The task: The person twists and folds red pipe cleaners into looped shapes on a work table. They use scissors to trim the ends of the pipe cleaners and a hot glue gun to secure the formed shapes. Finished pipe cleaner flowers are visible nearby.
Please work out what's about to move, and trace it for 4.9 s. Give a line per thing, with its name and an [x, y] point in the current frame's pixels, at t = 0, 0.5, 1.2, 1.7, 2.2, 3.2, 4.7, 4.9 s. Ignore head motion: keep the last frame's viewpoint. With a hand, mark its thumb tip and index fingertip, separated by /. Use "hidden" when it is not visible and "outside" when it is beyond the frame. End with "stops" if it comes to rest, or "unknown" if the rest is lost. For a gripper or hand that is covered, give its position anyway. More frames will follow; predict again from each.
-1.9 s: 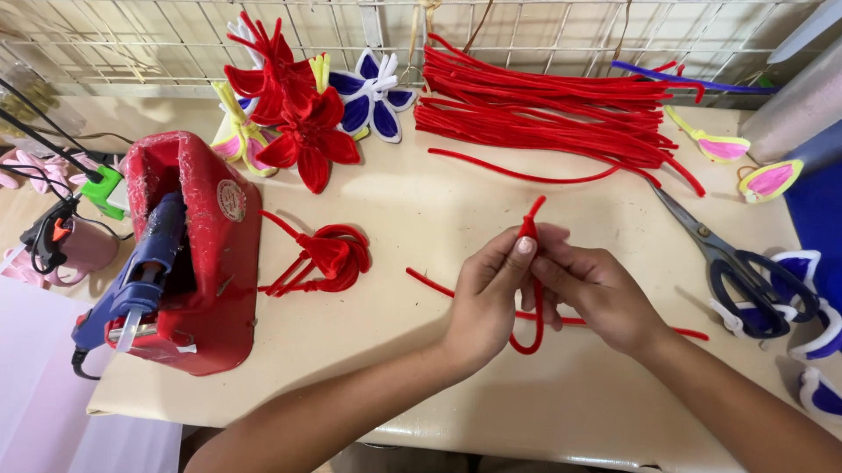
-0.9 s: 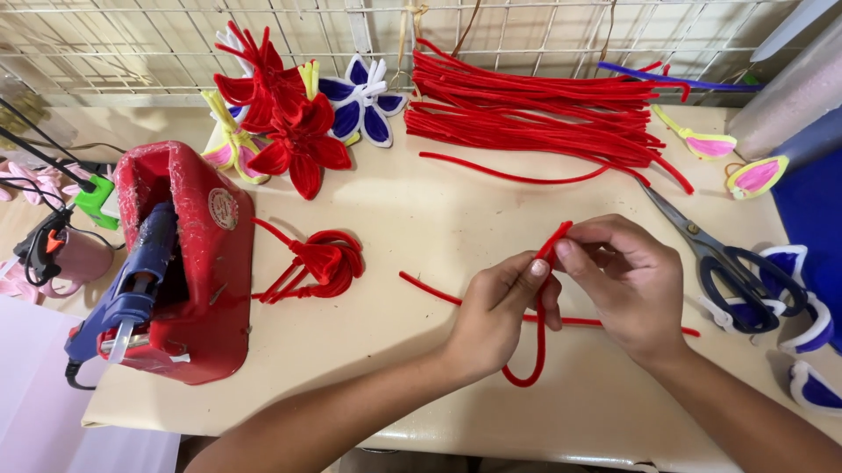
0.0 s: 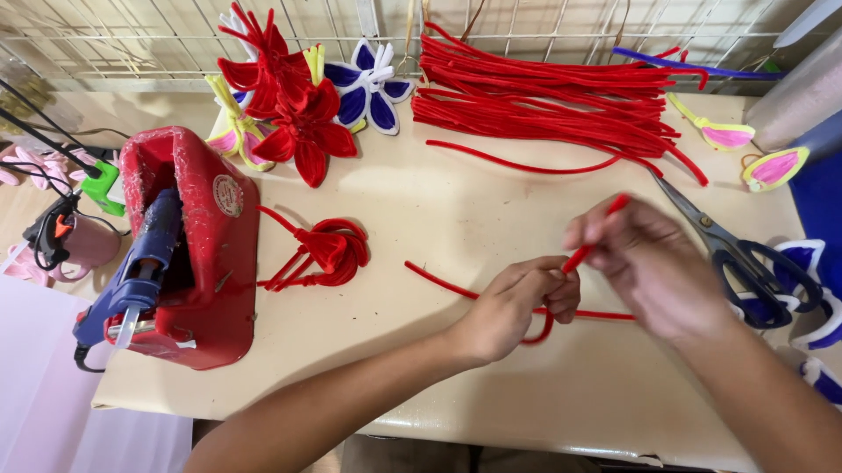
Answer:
red pipe cleaner: [572, 265] [616, 229] [616, 219] [623, 231] [612, 236] [605, 242] [570, 262] [570, 265]
left hand: [555, 278]/[545, 298] [554, 294]/[537, 313] [531, 280]/[528, 274] [533, 290]/[537, 284] [526, 293]/[537, 281] [574, 286]/[590, 300] [569, 268]/[570, 269] [571, 267]/[568, 273]
right hand: [606, 219]/[596, 238] [686, 147]/[670, 172] [690, 167]/[686, 178] [686, 167]/[697, 179] [698, 180]/[694, 180] [649, 182]/[617, 186] [576, 248]/[561, 244] [584, 256]/[562, 249]

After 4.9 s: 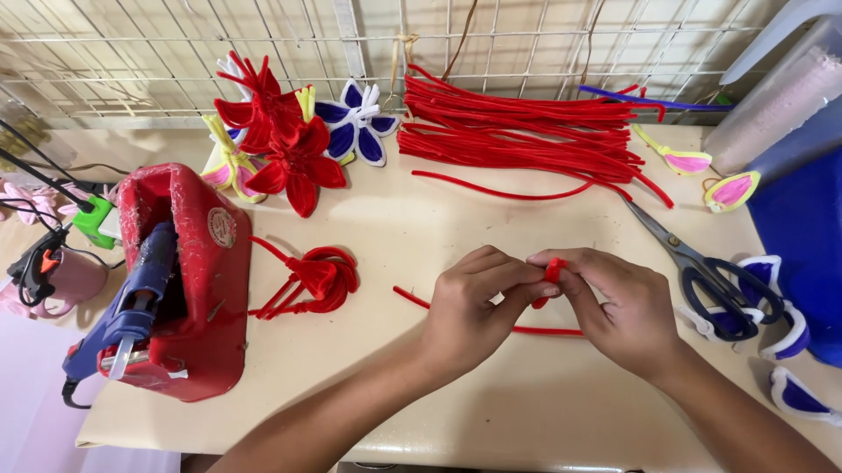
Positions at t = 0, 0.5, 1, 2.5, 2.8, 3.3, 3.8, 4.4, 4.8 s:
red pipe cleaner: [549, 279] [553, 283] [562, 262] [547, 258] [545, 258] [556, 265] [551, 262] [555, 266] [542, 260]
red pipe cleaner: [533, 330] [533, 330] [533, 330] [533, 330] [533, 330] [533, 330] [533, 330] [533, 330] [565, 323]
left hand: [549, 280]/[547, 286] [543, 279]/[540, 284] [561, 298]/[566, 286] [542, 277]/[533, 281] [540, 276]/[532, 283] [558, 301]/[569, 315] [550, 301]/[551, 330] [532, 312]/[525, 325] [483, 306]/[511, 316]
right hand: [562, 271]/[541, 264] [554, 281]/[534, 268] [581, 229]/[553, 242] [560, 250]/[537, 243] [544, 266]/[534, 247] [568, 248]/[547, 254] [564, 249]/[544, 257] [558, 251]/[543, 258] [562, 260]/[539, 249]

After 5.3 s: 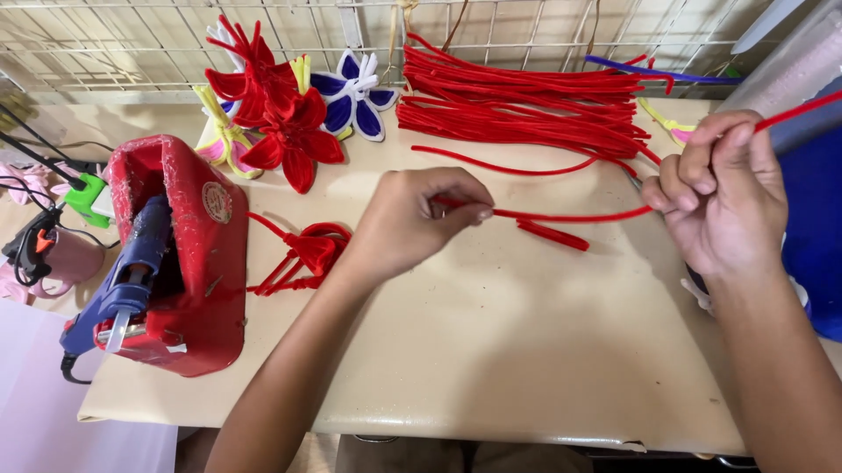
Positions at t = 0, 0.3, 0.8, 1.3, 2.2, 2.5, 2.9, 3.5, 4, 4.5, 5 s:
red pipe cleaner: [618, 215] [547, 277] [511, 287] [511, 337] [520, 340] [530, 343] [593, 241] [460, 191] [485, 164] [490, 149] [536, 199]
dark-handled scissors: [688, 229] [688, 229] [688, 229] [688, 229] [688, 229] [688, 229] [688, 229] [688, 229] [685, 237] [660, 221] [600, 208]
left hand: [485, 209]/[489, 211] [506, 196]/[506, 182] [529, 225]/[532, 209] [547, 245]/[521, 238] [555, 254]/[535, 249] [560, 256]/[555, 251] [546, 271]/[540, 297] [471, 192]/[495, 217] [476, 194]/[476, 225] [471, 195]/[488, 207] [510, 220]/[522, 229]
right hand: [740, 123]/[702, 141] [594, 203]/[573, 216] [536, 249]/[517, 281] [564, 254]/[561, 242] [574, 250]/[568, 236] [574, 240]/[562, 249] [658, 174]/[652, 182] [528, 292]/[515, 291] [707, 270]/[730, 275] [713, 297]/[600, 265] [701, 261]/[570, 297]

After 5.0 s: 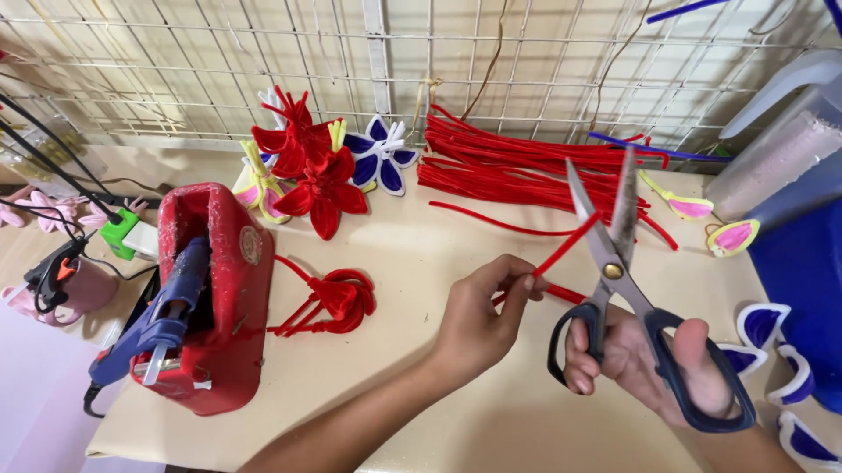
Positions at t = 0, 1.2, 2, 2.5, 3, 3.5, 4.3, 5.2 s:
red pipe cleaner: [550, 260] [524, 261] [577, 265] [564, 294] [556, 327] [550, 334] [545, 371] [572, 303]
short red pipe cleaner piece: hidden [549, 244] [659, 232] [675, 260] stops
left hand: [525, 278]/[536, 286] [515, 271]/[521, 283] [539, 294]/[552, 300] [547, 291]/[543, 287] [551, 304]/[553, 296] [559, 315]/[566, 308] [573, 335]/[572, 353] [543, 317]/[534, 326]
right hand: [701, 326]/[581, 353] [654, 305]/[658, 279] [678, 237]/[682, 214] [620, 285]/[586, 275] [573, 311]/[573, 275] [562, 330]/[584, 295] [575, 339]/[572, 328] [624, 277]/[612, 280]

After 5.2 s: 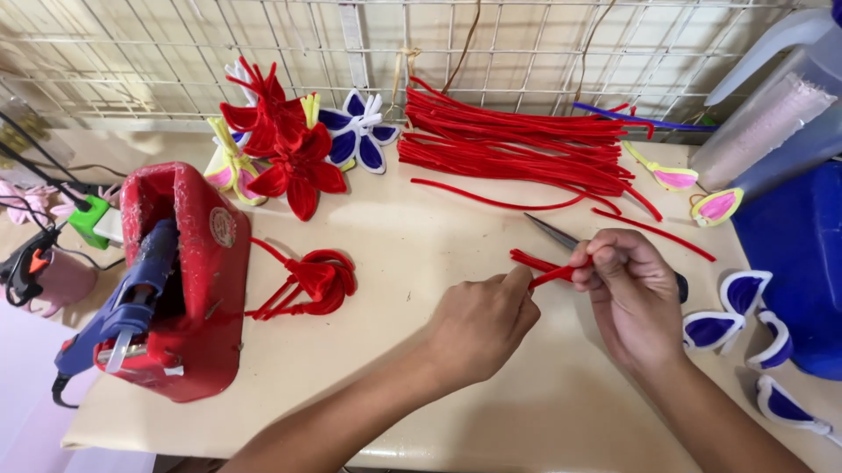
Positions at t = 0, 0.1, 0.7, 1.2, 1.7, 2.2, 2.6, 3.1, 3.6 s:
red pipe cleaner: [553, 275] [554, 274] [556, 244] [546, 274] [546, 274] [546, 274] [546, 274] hidden hidden
red pipe cleaner: [505, 205] [505, 205] [505, 205] [509, 206] [542, 243] [658, 234] [590, 277] [544, 318] [540, 328]
left hand: [525, 290]/[516, 301] [526, 293]/[514, 308] [497, 278]/[485, 297] [480, 220]/[495, 195] [513, 243]/[524, 248] [500, 215]/[493, 214] [491, 205]/[491, 199] [550, 261]/[559, 246] [558, 271]/[566, 268]
right hand: [606, 248]/[594, 252] [604, 246]/[592, 250] [589, 241]/[588, 230] [576, 250]/[574, 240] [615, 218]/[577, 214] [770, 180]/[734, 193] [666, 257]/[636, 245] [574, 290]/[544, 296] [565, 293]/[542, 301]

